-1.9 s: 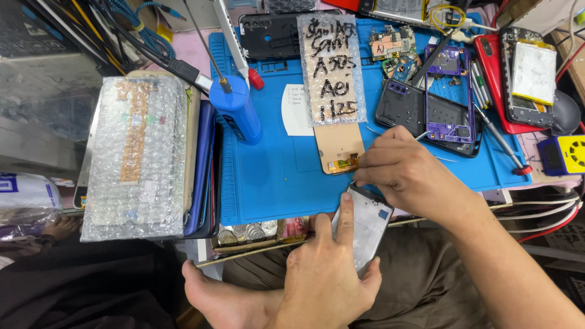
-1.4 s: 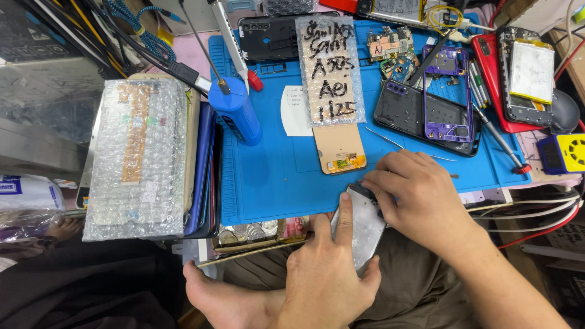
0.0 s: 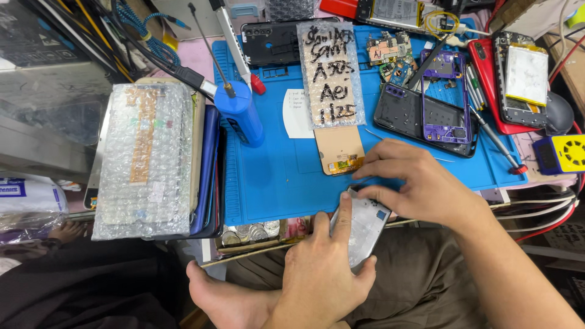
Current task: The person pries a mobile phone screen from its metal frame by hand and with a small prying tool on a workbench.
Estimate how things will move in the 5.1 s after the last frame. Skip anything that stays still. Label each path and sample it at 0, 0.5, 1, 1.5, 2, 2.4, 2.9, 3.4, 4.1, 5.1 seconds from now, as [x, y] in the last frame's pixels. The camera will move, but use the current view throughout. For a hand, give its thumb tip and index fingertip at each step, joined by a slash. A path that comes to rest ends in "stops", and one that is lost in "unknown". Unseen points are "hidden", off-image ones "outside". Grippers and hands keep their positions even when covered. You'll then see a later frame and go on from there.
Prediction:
small green-handled prying tool: [377, 182] [371, 169] [350, 196] [412, 191] hidden hidden hidden hidden hidden hidden
left hand: [372, 265]/[339, 195] [375, 263]/[328, 192] [372, 262]/[326, 194] [374, 265]/[328, 196] [380, 264]/[329, 197] [379, 264]/[330, 199] [375, 264]/[331, 199] [373, 263]/[330, 198] [378, 261]/[330, 196] [378, 266]/[332, 201]
right hand: [366, 196]/[359, 178] [361, 205]/[369, 197] [355, 199]/[359, 190] [391, 196]/[395, 174] [383, 204]/[370, 187] [372, 203]/[361, 188] [375, 199]/[357, 186] [376, 193]/[356, 185] [380, 198]/[364, 184] [376, 194]/[357, 185]

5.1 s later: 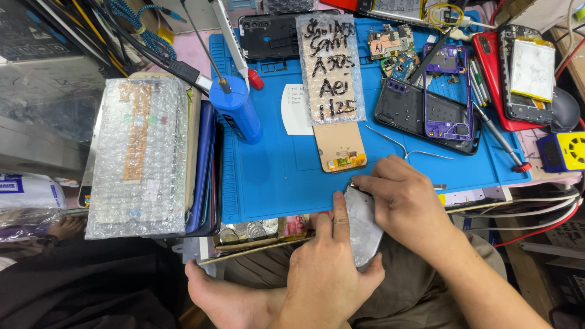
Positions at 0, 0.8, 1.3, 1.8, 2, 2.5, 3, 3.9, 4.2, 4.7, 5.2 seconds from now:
phone frame with silver metal plate: [361, 227] [361, 222] [361, 223] [359, 231] [361, 225] [390, 234] [373, 218] [366, 217] stops
small green-handled prying tool: hidden [390, 171] hidden hidden hidden [422, 179] [427, 178] hidden hidden hidden hidden
left hand: [377, 261]/[331, 196] [371, 257]/[329, 190] [373, 256]/[329, 187] [373, 259]/[330, 191] [375, 262]/[330, 187] [389, 272]/[375, 189] [375, 255]/[372, 188] [368, 254]/[353, 188] [366, 253]/[353, 189] [366, 254]/[354, 189] [366, 257]/[352, 193]
right hand: [375, 189]/[356, 179] [365, 176]/[353, 167] [354, 185]/[356, 180] [352, 186]/[360, 178] [386, 170]/[395, 164] [400, 196]/[378, 170] [416, 185]/[405, 146] [382, 190]/[368, 173] [378, 188]/[364, 175] [375, 189]/[362, 175] [376, 181]/[361, 174]

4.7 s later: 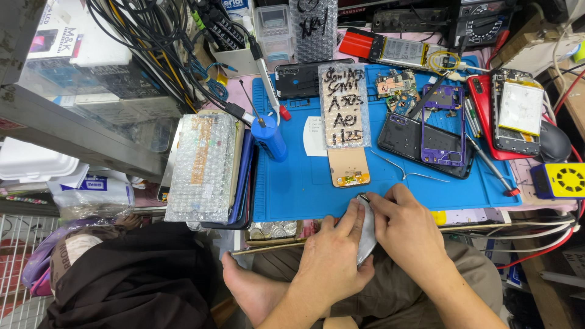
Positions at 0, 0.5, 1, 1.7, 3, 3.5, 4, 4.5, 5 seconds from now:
phone frame with silver metal plate: [365, 233] [366, 235] [369, 231] [368, 230] [370, 233] [387, 253] [390, 283] [388, 283] [379, 242]
small green-handled prying tool: hidden hidden hidden hidden [417, 169] [418, 226] [429, 231] [426, 236] [405, 220]
left hand: [366, 264]/[358, 208] [366, 266]/[356, 211] [365, 266]/[355, 209] [363, 263]/[357, 208] [366, 265]/[366, 210] [384, 291]/[389, 230] [393, 250]/[387, 217] [385, 221]/[380, 217] [387, 272]/[353, 207]
right hand: [377, 209]/[367, 197] [377, 202]/[366, 196] [385, 199]/[363, 193] [383, 203]/[367, 193] [399, 178]/[396, 164] [388, 237]/[377, 222] [401, 242]/[389, 234] [396, 246]/[383, 233] [384, 222]/[379, 210]

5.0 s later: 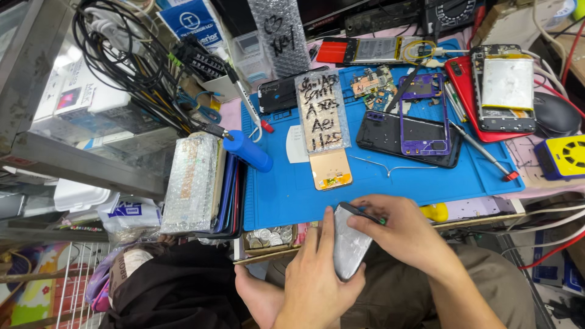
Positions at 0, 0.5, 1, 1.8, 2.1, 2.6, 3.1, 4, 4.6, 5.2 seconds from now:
small green-handled prying tool: [375, 218] hidden hidden hidden hidden hidden hidden hidden hidden [386, 201]
left hand: [362, 271]/[323, 209] [363, 258]/[331, 209] [362, 262]/[330, 212] [363, 263]/[331, 213] [364, 266]/[330, 213] [363, 265]/[330, 211] [364, 264]/[332, 210] [370, 268]/[333, 212] [368, 266]/[335, 211] [344, 280]/[329, 211]
right hand: [352, 222]/[352, 211] [360, 216]/[346, 200] [347, 210]/[339, 203] [350, 209]/[338, 201] [347, 206]/[338, 202] [363, 197]/[346, 188] [349, 206]/[341, 200] [347, 205]/[339, 202] [360, 198]/[352, 188] [366, 212]/[362, 201]

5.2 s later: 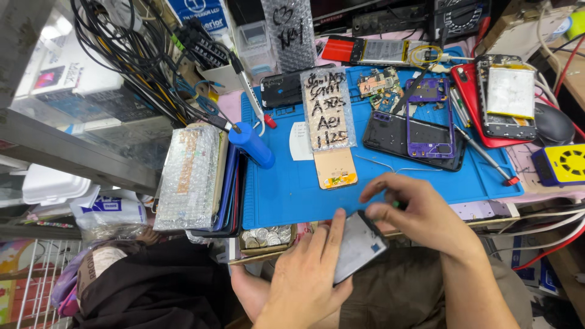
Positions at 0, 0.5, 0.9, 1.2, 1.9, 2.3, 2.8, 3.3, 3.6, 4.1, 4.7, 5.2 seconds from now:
phone frame with silver metal plate: [355, 247] [333, 227] [313, 223] [314, 220] [320, 222] stops
small green-handled prying tool: [391, 201] [386, 209] [382, 216] [379, 221] [366, 220] [364, 220] hidden hidden hidden hidden [363, 223] [365, 225]
left hand: [348, 280]/[337, 210] [323, 260]/[324, 199] [333, 228]/[328, 209] [329, 221]/[328, 211] [332, 221]/[330, 213] [331, 221]/[330, 214] [334, 223]/[331, 216] [336, 225]/[336, 222] [336, 224]/[335, 221] [334, 224]/[335, 221] [333, 223]/[330, 218] [332, 222]/[331, 217]
right hand: [372, 212]/[367, 201] [374, 210]/[364, 209] [365, 207]/[358, 218] [386, 229]/[377, 200] [373, 233]/[365, 218] [372, 233]/[364, 218] [371, 232]/[356, 216] [363, 227]/[350, 215] [366, 227]/[352, 215] [366, 230]/[354, 220] [378, 240]/[362, 221] [382, 245]/[365, 223]

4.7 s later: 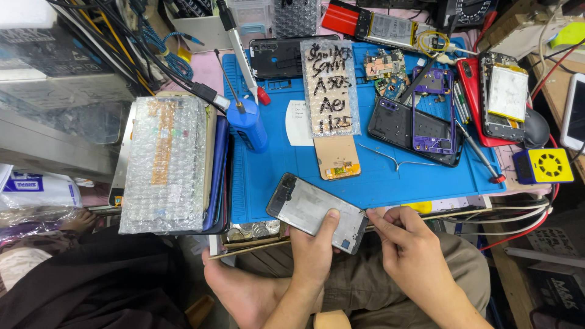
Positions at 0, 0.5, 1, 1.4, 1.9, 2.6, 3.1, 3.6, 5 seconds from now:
left hand: [333, 212]/[328, 205] [333, 211]/[329, 204] [334, 211]/[332, 206] [335, 211]/[331, 204] [336, 215]/[335, 213] [335, 212]/[335, 207] [333, 215]/[335, 207] [337, 216]/[337, 205] [328, 217]/[342, 208]
right hand: [384, 231]/[369, 211] [386, 236]/[371, 214] [381, 233]/[361, 211] [380, 233]/[357, 203] [368, 231]/[346, 210] [343, 211]/[323, 189] [320, 203]/[301, 181] [340, 213]/[323, 191] [334, 214]/[318, 193]

